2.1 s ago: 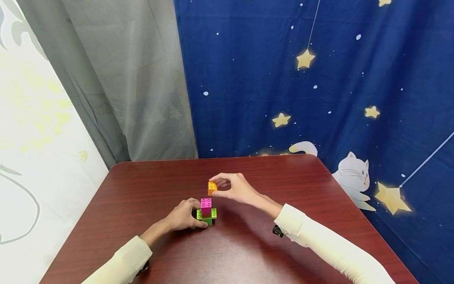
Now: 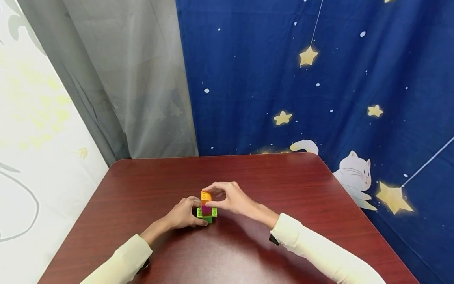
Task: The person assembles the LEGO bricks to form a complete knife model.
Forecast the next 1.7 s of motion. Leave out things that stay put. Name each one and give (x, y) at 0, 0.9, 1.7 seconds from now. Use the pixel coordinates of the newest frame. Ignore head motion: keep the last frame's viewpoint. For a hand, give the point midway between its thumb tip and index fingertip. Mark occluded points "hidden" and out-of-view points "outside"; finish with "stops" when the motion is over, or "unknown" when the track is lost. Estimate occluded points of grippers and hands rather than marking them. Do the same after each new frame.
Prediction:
orange curved LEGO brick: (206, 197) (207, 199) (218, 183)
pink and green LEGO stack: (207, 213) (207, 214) (218, 205)
left hand: (203, 219) (203, 216) (210, 199)
right hand: (200, 199) (202, 202) (217, 193)

